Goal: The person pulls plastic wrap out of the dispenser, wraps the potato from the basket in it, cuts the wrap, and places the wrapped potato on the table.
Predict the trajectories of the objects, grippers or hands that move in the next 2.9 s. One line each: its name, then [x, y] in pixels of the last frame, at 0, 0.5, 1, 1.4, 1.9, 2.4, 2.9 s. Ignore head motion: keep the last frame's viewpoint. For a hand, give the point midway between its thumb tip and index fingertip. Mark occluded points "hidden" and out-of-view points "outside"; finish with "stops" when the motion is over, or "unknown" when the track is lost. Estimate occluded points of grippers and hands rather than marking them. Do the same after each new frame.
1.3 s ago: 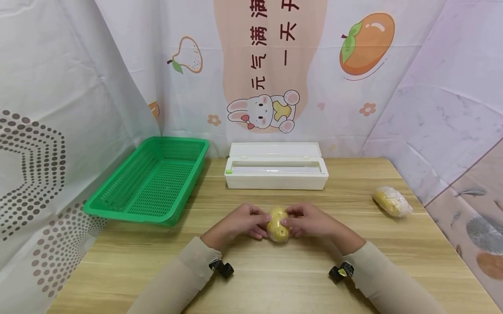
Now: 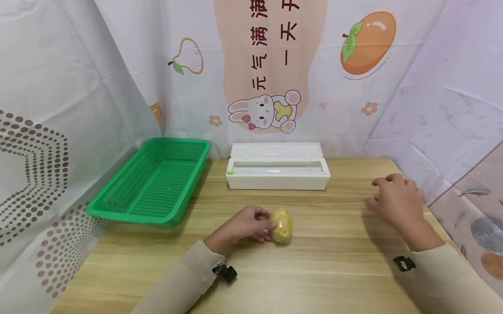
plastic-wrapped potato: [281, 226] [282, 226] [288, 225] [303, 219] [330, 208] [349, 205] hidden
plastic-wrapped potato: [392, 199] [390, 198] [388, 199] [386, 196] [380, 199] [375, 201] hidden
left hand: [273, 223] [274, 224] [280, 222] [296, 218] [324, 208] [344, 205] unknown
right hand: [371, 194] [395, 205] [394, 195] [395, 195] [390, 199] [386, 200] unknown

